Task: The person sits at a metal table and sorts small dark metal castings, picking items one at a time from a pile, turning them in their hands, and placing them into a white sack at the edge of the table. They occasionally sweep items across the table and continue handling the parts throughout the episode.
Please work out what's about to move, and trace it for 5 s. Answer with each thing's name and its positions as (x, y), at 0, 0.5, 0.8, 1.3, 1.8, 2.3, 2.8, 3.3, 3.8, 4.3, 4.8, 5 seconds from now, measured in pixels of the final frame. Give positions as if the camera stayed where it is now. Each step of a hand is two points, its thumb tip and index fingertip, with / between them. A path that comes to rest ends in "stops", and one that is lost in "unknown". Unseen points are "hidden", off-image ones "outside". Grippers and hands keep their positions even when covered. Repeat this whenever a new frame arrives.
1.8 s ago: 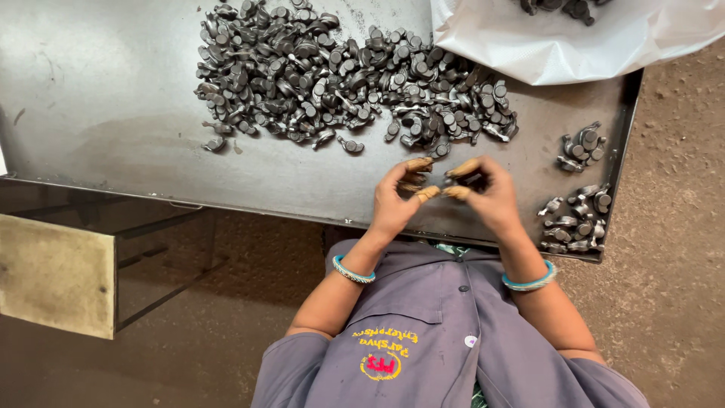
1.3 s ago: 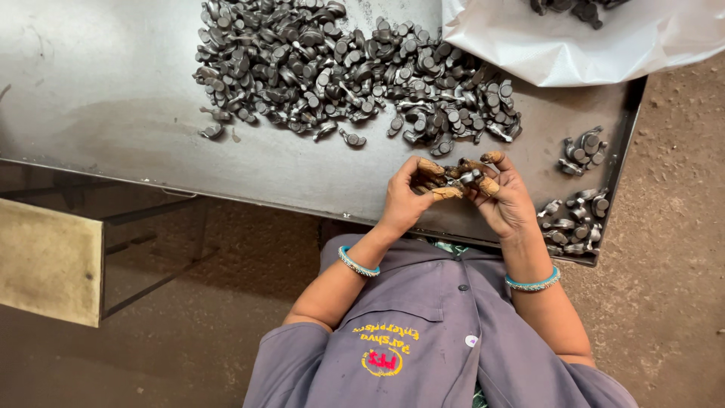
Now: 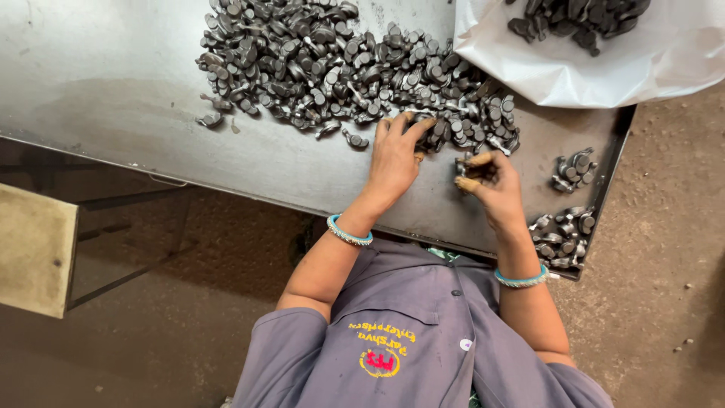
dark metal casting: (463, 170) (487, 183) (475, 170) hidden hidden hidden hidden hidden hidden hidden hidden hidden
dark metal casting: hidden hidden hidden (441, 144) (473, 187) (472, 193) hidden hidden hidden hidden hidden hidden
dark metal casting: hidden hidden hidden (418, 147) (425, 166) (437, 177) (435, 173) (459, 183) (455, 194) hidden hidden hidden
left hand: (419, 156)/(430, 120) (410, 149)/(427, 119) (414, 150)/(427, 121) (416, 166)/(422, 127) (437, 184)/(424, 143) (433, 192)/(427, 165) (422, 194)/(420, 160) (440, 198)/(438, 171) (435, 198)/(436, 187) (421, 187)/(423, 172) (431, 188)/(425, 175) (433, 186)/(427, 179)
right hand: (461, 180)/(473, 163) (497, 189)/(493, 165) (496, 176)/(497, 158) (438, 156)/(440, 128) (468, 193)/(485, 176) (488, 190)/(473, 183) (433, 186)/(444, 162) (472, 191)/(484, 169) (463, 195)/(462, 188) (463, 157)/(471, 132) (453, 198)/(455, 176) (453, 199)/(456, 180)

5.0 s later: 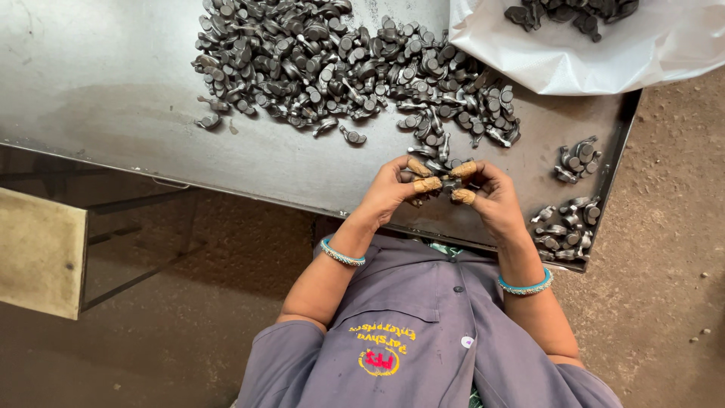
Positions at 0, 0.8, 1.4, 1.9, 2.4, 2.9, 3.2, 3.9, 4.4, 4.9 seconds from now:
dark metal casting: hidden (458, 164) (487, 184) (466, 191) hidden hidden hidden hidden hidden hidden
dark metal casting: (444, 147) (444, 147) (444, 147) (444, 147) (450, 152) (480, 167) (460, 171) hidden hidden hidden
dark metal casting: (436, 167) (436, 167) (436, 167) (436, 167) (436, 167) (436, 167) (436, 167) (429, 167) (465, 179) (458, 186)
dark metal casting: hidden hidden (425, 151) (425, 151) (425, 151) (425, 151) (425, 151) (418, 152) (440, 174) (438, 173)
left hand: (435, 181)/(428, 174) (426, 174)/(416, 162) (426, 170)/(414, 152) (423, 170)/(409, 152) (420, 170)/(408, 152) (424, 169)/(414, 144) (418, 168)/(408, 143) (408, 166)/(408, 144) (433, 183)/(438, 161) (440, 190)/(441, 176)
right hand: (455, 193)/(458, 174) (462, 177)/(462, 148) (498, 189)/(487, 166) (483, 188)/(471, 170) (450, 162)/(460, 140) (493, 174)/(482, 153) (472, 176)/(461, 164) (433, 173)/(441, 154) (475, 188)/(481, 165) (470, 186)/(468, 176)

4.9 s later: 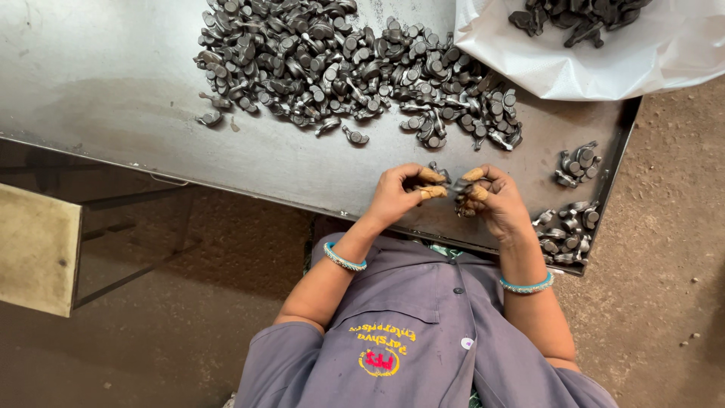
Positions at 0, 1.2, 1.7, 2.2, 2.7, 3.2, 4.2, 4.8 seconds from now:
dark metal casting: (438, 175) (470, 178) hidden hidden hidden hidden hidden hidden
dark metal casting: hidden hidden hidden (442, 178) (462, 186) (468, 185) hidden hidden
dark metal casting: hidden (435, 144) (435, 144) (435, 144) (433, 155) (440, 166) (443, 170) (469, 173)
dark metal casting: hidden hidden hidden (416, 140) (419, 151) (426, 166) (413, 175) (422, 170)
left hand: (440, 192)/(441, 178) (425, 177)/(420, 160) (417, 165)/(415, 129) (407, 164)/(416, 133) (414, 175)/(421, 145) (417, 183)/(424, 156) (414, 185)/(413, 165) (424, 181)/(420, 160)
right hand: (470, 188)/(468, 178) (479, 179)/(465, 166) (476, 140)/(480, 116) (438, 191)/(452, 172) (465, 181)/(469, 169) (482, 173)/(462, 171) (434, 188)/(451, 161) (477, 181)/(476, 165)

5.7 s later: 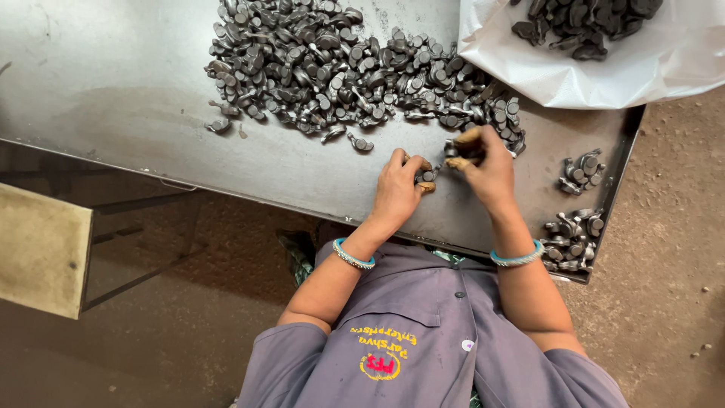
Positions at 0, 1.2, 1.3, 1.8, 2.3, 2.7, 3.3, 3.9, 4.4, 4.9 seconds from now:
dark metal casting: (427, 176) (451, 174) (453, 173) (457, 184) (467, 178) hidden hidden hidden hidden hidden
dark metal casting: hidden hidden hidden hidden hidden (447, 121) (466, 180) (458, 212) hidden hidden
dark metal casting: hidden hidden hidden hidden hidden hidden (440, 174) (440, 177) (440, 175) (467, 185)
dark metal casting: (361, 144) (361, 144) (361, 144) (361, 144) (361, 144) (361, 144) (361, 144) (362, 146) (380, 151) (442, 157)
left hand: (424, 185)/(425, 166) (430, 175)/(424, 165) (425, 172)/(422, 158) (447, 170)/(449, 161) (444, 163)/(442, 150) (425, 140)/(431, 94) (437, 191)/(445, 159) (397, 168)/(389, 136) (388, 163)/(380, 140) (454, 199)/(455, 179)
right hand: (449, 159)/(461, 141) (452, 191)/(462, 155) (447, 189)/(457, 162) (472, 184)/(470, 170) (468, 171)/(471, 166) (441, 147)/(452, 110) (468, 189)/(483, 173) (462, 218)/(463, 202) (450, 186)/(451, 163) (479, 191)/(483, 178)

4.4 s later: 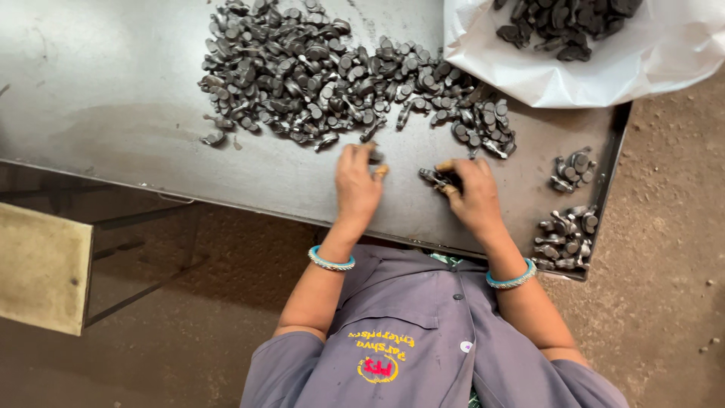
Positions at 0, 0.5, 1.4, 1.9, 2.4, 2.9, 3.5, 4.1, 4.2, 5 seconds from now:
dark metal casting: (435, 178) (462, 187) (452, 193) (523, 71) hidden hidden hidden hidden hidden hidden
dark metal casting: (374, 156) (435, 160) (435, 160) (435, 160) (454, 159) (476, 172) hidden hidden hidden hidden
dark metal casting: hidden hidden (442, 184) (442, 184) (442, 184) (442, 184) (443, 185) (480, 185) (478, 186) hidden
dark metal casting: hidden hidden hidden hidden hidden (385, 153) (421, 175) (448, 176) (445, 173) (447, 169)
dark metal casting: hidden hidden hidden hidden hidden (380, 161) (407, 181) (443, 189) stops
dark metal casting: hidden hidden hidden hidden hidden hidden (354, 182) (354, 182) (354, 182) (399, 179)
left hand: (383, 168)/(374, 146) (449, 202)/(449, 182) (427, 197)/(432, 184) (376, 160)/(365, 128) (374, 159)/(365, 111) (395, 176)/(389, 140) (412, 193)/(414, 158) (446, 205)/(447, 160) (436, 200)/(435, 160) (413, 193)/(404, 167)
right hand: (445, 188)/(445, 166) (474, 193)/(477, 179) (463, 190)/(463, 185) (495, 147)/(512, 124) (450, 162)/(465, 145) (491, 169)/(474, 157) (445, 196)/(440, 169) (492, 189)/(485, 175) (492, 187)/(482, 175) (441, 172)/(448, 161)

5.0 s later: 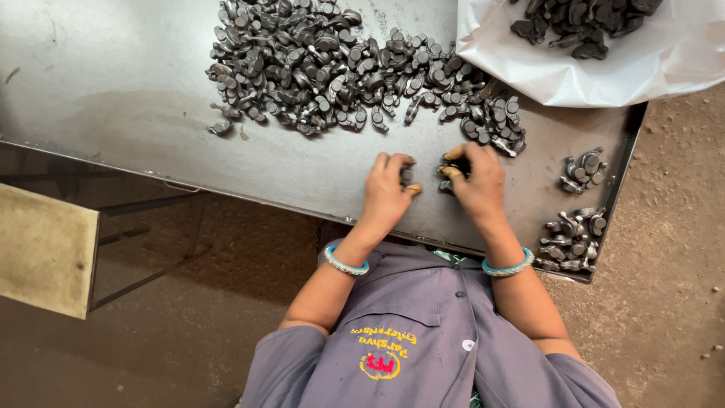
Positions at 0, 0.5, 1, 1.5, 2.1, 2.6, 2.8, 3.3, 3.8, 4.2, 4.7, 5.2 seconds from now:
dark metal casting: (454, 167) (469, 181) (465, 192) hidden hidden hidden hidden hidden hidden hidden hidden hidden
dark metal casting: (446, 187) (446, 187) (446, 187) (446, 187) (465, 185) (461, 188) (461, 200) hidden hidden hidden hidden hidden
dark metal casting: (406, 175) (445, 165) (445, 165) (445, 165) (445, 165) (445, 165) (445, 165) (457, 167) (485, 171) (491, 166) hidden hidden
bunch of dark metal castings: (253, 96) (253, 96) (253, 96) (253, 96) (253, 96) (253, 96) (253, 96) (253, 96) (253, 96) (253, 96) (265, 93) (318, 121)
left hand: (418, 189)/(410, 163) (456, 194)/(452, 176) (451, 188)/(450, 184) (417, 173)/(420, 164) (447, 203)/(447, 173) (443, 192)/(444, 184) (440, 187)/(440, 185) (426, 178)/(430, 175) (391, 164)/(384, 151) (273, 152)/(220, 78) (268, 145)/(233, 51) (313, 160)/(300, 87)
right hand: (448, 169)/(455, 158) (484, 184)/(487, 170) (484, 186)/(474, 186) (471, 176)/(486, 159) (475, 193)/(484, 174) (476, 191)/(468, 180) (471, 194)/(476, 189) (444, 179)/(466, 162) (492, 182)/(488, 164) (507, 174)/(489, 168) (476, 115)/(481, 89) (358, 144)/(319, 84)

